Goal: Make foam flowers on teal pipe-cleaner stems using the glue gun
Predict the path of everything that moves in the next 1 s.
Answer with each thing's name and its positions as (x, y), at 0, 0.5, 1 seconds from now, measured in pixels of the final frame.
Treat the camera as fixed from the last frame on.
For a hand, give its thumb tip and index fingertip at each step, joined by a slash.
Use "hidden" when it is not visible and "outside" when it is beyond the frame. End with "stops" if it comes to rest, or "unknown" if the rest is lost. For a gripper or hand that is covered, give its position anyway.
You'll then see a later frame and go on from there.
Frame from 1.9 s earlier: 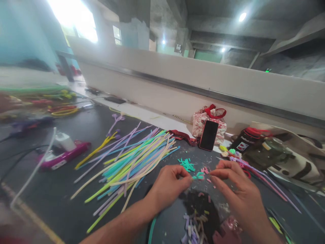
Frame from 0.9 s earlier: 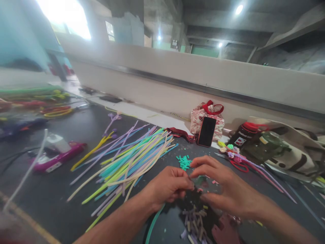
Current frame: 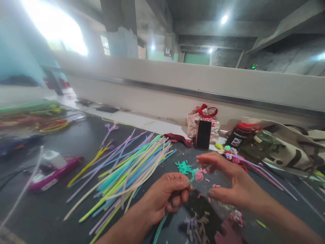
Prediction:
pink foam flower on teal pipe-cleaner stem: (193, 177) (194, 178) (195, 187)
left hand: (190, 184)/(190, 191) (191, 185)/(190, 194) (190, 189)/(192, 198)
right hand: (210, 190)/(198, 162) (199, 196)/(188, 170) (196, 195)/(190, 184)

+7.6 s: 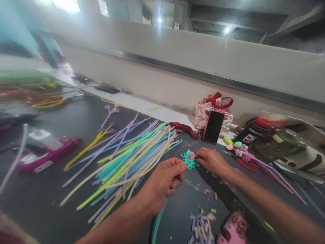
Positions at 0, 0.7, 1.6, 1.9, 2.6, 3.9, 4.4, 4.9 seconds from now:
pink foam flower on teal pipe-cleaner stem: (187, 160) (192, 167) (192, 166) (192, 164) (193, 166) (195, 172) stops
left hand: (187, 165)/(183, 171) (198, 177)/(187, 178) (200, 177)/(191, 182) (198, 174)/(190, 179) (195, 171)/(191, 179) (193, 174)/(196, 183) (194, 175)/(197, 184) (195, 176)/(196, 188)
right hand: (198, 159)/(195, 161) (198, 180)/(199, 186) (199, 181)/(198, 183) (195, 176)/(196, 179) (201, 177)/(203, 182) (207, 176)/(204, 179) (207, 174)/(204, 177) (208, 173)/(205, 177)

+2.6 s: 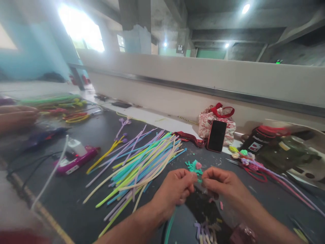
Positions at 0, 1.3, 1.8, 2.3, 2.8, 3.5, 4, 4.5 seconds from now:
pink foam flower on teal pipe-cleaner stem: (196, 170) (197, 176) (197, 175) (198, 176) (198, 176) (199, 176) (199, 176) (206, 184)
left hand: (197, 175)/(194, 183) (195, 178)/(198, 186) (196, 179)/(199, 188) (197, 180)/(198, 191) (197, 180)/(199, 193) (197, 181)/(201, 191) (199, 181)/(200, 189) (203, 184)/(205, 197)
right hand: (203, 181)/(205, 186) (208, 180)/(205, 182) (208, 178)/(205, 181) (209, 177)/(207, 181) (209, 177)/(207, 179) (209, 176)/(208, 178) (215, 170)/(213, 171) (207, 203)/(199, 170)

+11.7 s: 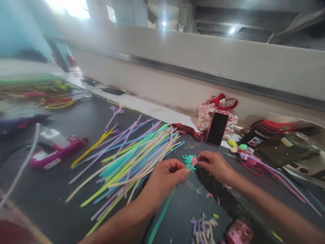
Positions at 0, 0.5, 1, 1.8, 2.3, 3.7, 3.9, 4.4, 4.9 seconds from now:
pink foam flower on teal pipe-cleaner stem: (189, 166) (190, 167) (191, 165) (189, 164) (191, 168) (196, 180) stops
left hand: (192, 171)/(186, 177) (191, 172)/(187, 176) (191, 171)/(188, 176) (193, 168)/(186, 177) (194, 172)/(188, 180) (191, 186)/(193, 192) (191, 187)/(193, 192) stops
right hand: (199, 162)/(198, 165) (196, 177)/(198, 185) (196, 175)/(197, 181) (192, 173)/(193, 174) (195, 177)/(196, 179) (205, 183)/(205, 189) (206, 183)/(205, 188) (205, 180)/(205, 185) (205, 179)/(205, 185)

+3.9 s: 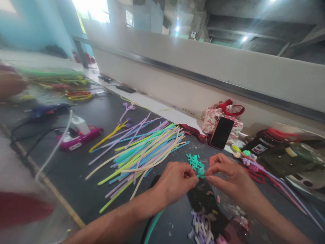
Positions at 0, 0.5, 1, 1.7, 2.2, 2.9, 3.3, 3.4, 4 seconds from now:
pink foam flower on teal pipe-cleaner stem: (200, 174) (200, 174) (199, 174) (200, 171) (201, 166) (198, 162) (194, 160) (195, 162) (192, 155)
left hand: (195, 180)/(196, 185) (195, 181)/(196, 186) (195, 180)/(196, 187) (197, 179)/(195, 184) (202, 170)/(198, 178) (200, 164)/(199, 171) (196, 159)/(200, 166) (198, 162)/(201, 169) (193, 159)/(191, 165)
right hand: (209, 177)/(208, 182) (208, 175)/(207, 180) (208, 174)/(208, 179) (213, 172)/(209, 174) (220, 172)/(215, 168) (203, 177)/(200, 172) (189, 182)/(185, 189) (185, 179)/(187, 193) (211, 176)/(207, 178)

